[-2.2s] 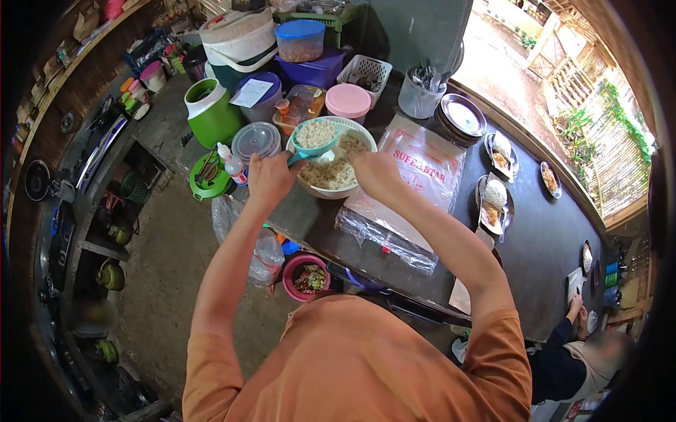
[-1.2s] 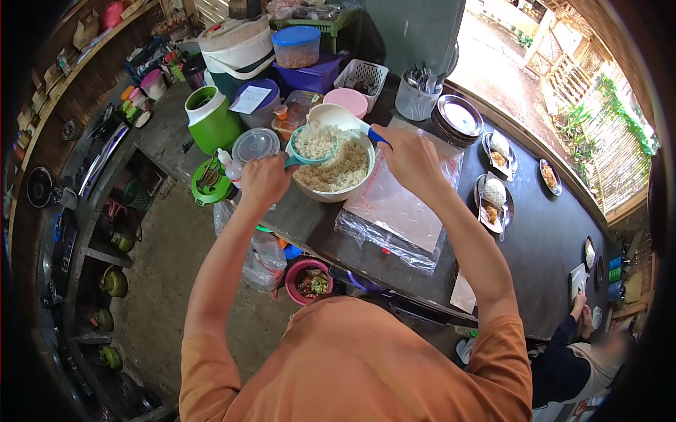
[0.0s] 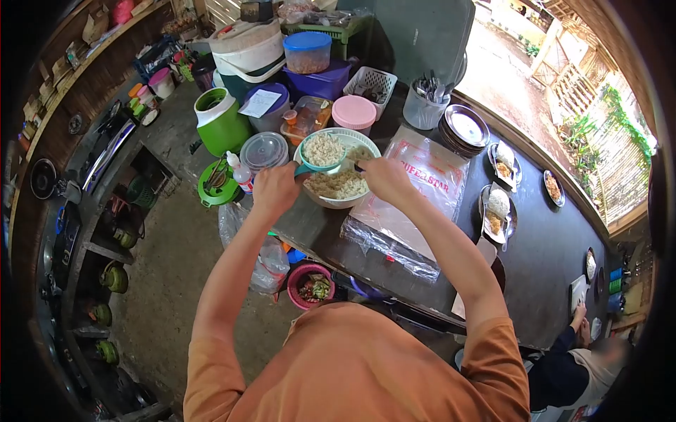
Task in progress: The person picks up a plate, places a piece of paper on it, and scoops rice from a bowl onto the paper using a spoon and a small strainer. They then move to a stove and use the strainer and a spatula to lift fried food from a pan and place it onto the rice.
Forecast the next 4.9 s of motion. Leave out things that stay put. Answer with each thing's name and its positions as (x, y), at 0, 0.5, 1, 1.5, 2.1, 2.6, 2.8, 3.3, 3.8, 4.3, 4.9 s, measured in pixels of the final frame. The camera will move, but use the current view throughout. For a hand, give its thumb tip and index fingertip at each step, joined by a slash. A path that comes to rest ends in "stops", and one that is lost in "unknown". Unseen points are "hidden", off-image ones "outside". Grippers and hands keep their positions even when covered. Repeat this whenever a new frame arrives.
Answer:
teal plastic scoop: (320, 154) (316, 149) (320, 152) (337, 155) (327, 155) (316, 153) (316, 149) (319, 148) (311, 149) (325, 151) (325, 154)
white rice spoon with blue handle: (346, 166) (351, 180) (360, 126) (359, 137) (365, 141) (360, 153) (367, 146) (340, 175) (371, 133) (354, 141) (353, 140)
left hand: (306, 176)/(291, 176) (303, 172)/(287, 171) (305, 174)/(291, 171) (319, 175)/(304, 170) (308, 178)/(295, 172) (303, 172)/(288, 169) (301, 172)/(285, 171) (306, 170)/(290, 172) (298, 171)/(280, 172) (312, 169)/(295, 170) (310, 171)/(293, 171)
right hand: (372, 172)/(366, 168) (375, 183)/(369, 175) (400, 152)/(393, 136) (394, 154)/(390, 146) (399, 155)/(394, 149) (396, 167)/(391, 159) (398, 161)/(396, 156) (368, 180)/(367, 182) (402, 156)/(397, 146) (389, 158)/(383, 148) (382, 157)/(380, 149)

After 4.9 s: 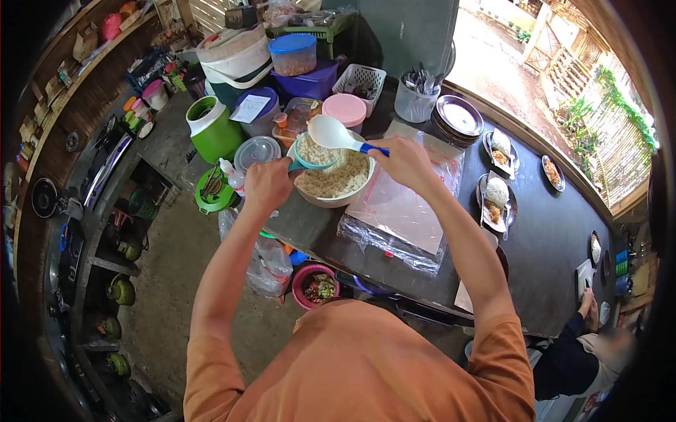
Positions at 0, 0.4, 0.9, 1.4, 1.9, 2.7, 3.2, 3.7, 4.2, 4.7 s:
teal plastic scoop: (315, 154) (320, 158) (312, 148) (321, 151) (322, 155) (324, 157) (329, 157) (315, 159) (323, 159) (324, 155)
white rice spoon with blue handle: (341, 138) (341, 140) (345, 132) (356, 127) (342, 134) (350, 137) (329, 144) (340, 155) (335, 145) (348, 128)
right hand: (371, 153)/(369, 145) (372, 156)/(370, 155) (389, 161)/(380, 143) (389, 147)/(386, 139) (378, 153)/(374, 144) (385, 160)/(382, 150) (362, 165)/(362, 156) (374, 173)/(372, 165) (369, 160)/(365, 155) (379, 146)/(378, 137)

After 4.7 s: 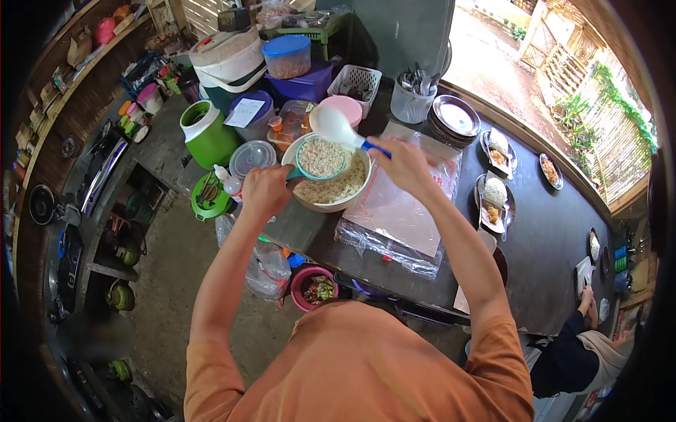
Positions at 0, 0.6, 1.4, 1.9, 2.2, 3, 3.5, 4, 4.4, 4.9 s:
teal plastic scoop: (320, 159) (314, 170) (324, 171) (400, 226) (435, 264) (476, 241) (451, 236) (483, 236) (442, 238) (372, 204)
white rice spoon with blue handle: (343, 131) (336, 165) (360, 176) (350, 178) stops
left hand: (299, 181)/(289, 175) (299, 187)/(291, 179) (309, 211)/(299, 210) (418, 291)/(414, 277) (465, 333)/(462, 306) (468, 270)/(468, 265) (468, 269)/(467, 266) (475, 272)/(473, 266) (485, 282)/(472, 263) (415, 274)/(402, 256)
right hand: (376, 150)/(375, 141) (373, 180)/(370, 173) (386, 178)/(386, 174) (424, 279)/(412, 272) (464, 311)/(457, 304) (509, 284)/(506, 280) (481, 277)/(496, 257) (516, 278)/(512, 269) (489, 300)/(478, 289) (436, 307)/(428, 289)

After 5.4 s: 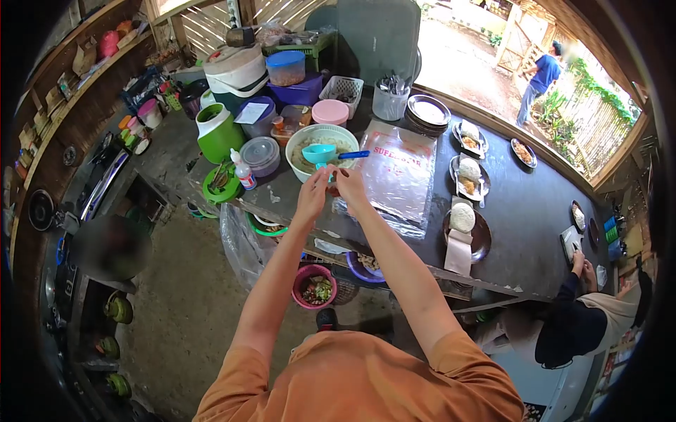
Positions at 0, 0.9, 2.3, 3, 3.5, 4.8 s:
teal plastic scoop: (320, 155) (341, 144) hidden hidden hidden hidden
metal spatula: hidden hidden (107, 148) (107, 148) (106, 149) (109, 134)
left hand: (326, 171)/(325, 169) (250, 421)/outside (140, 306)/(143, 305) (88, 196)/(90, 198) (90, 161)/(90, 165) (87, 162)/(88, 163)
right hand: (332, 167)/(326, 173) (375, 380)/(374, 380) (192, 243)/(194, 245) (124, 159)/(124, 157) (109, 145)/(107, 141) (113, 135)/(112, 133)

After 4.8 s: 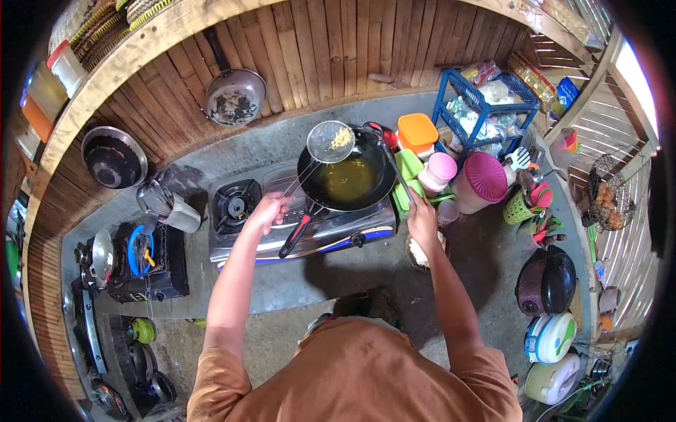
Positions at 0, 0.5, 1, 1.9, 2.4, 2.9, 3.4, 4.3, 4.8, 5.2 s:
metal mesh strainer: (330, 142) (339, 147) (346, 151) (342, 111) (341, 111) (341, 158) (346, 161) (325, 144) (343, 155) (344, 146)
metal spatula: (389, 156) (368, 171) (386, 156) (382, 128) (381, 133) (375, 169) (373, 180) (393, 148) (375, 189) (380, 170)
left hand: (291, 198)/(292, 200) (304, 204)/(306, 206) (314, 211)/(317, 212) (301, 196)/(306, 196) (300, 195)/(304, 195) (314, 225)/(317, 226) (318, 225)/(321, 226) (304, 220)/(307, 223) (320, 224)/(324, 225) (322, 219)/(324, 221)
right hand: (413, 205)/(411, 189) (397, 214)/(392, 196) (408, 201)/(404, 182) (410, 192)/(409, 169) (411, 191)/(406, 169) (404, 215)/(399, 198) (401, 220)/(396, 205) (416, 220)/(416, 200) (400, 247)/(399, 230) (405, 239)/(405, 222)

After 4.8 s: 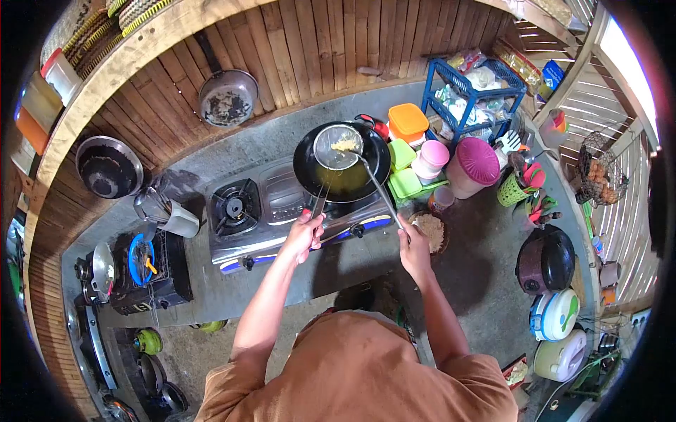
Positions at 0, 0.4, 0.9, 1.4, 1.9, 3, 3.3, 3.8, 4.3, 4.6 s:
metal mesh strainer: (338, 148) (339, 139) (333, 144) (325, 123) (335, 184) hidden hidden hidden hidden hidden
metal spatula: (372, 178) (375, 159) (384, 153) (397, 138) (388, 241) outside hidden hidden hidden hidden
left hand: (321, 216)/(324, 216) (323, 210)/(324, 212) (324, 216)/(326, 218) (310, 211)/(311, 213) (312, 253)/(314, 254) outside unknown
right hand: (401, 232)/(399, 216) (405, 224)/(403, 208) (408, 223)/(408, 208) (412, 231)/(415, 215) (377, 301)/(381, 286) outside outside unknown

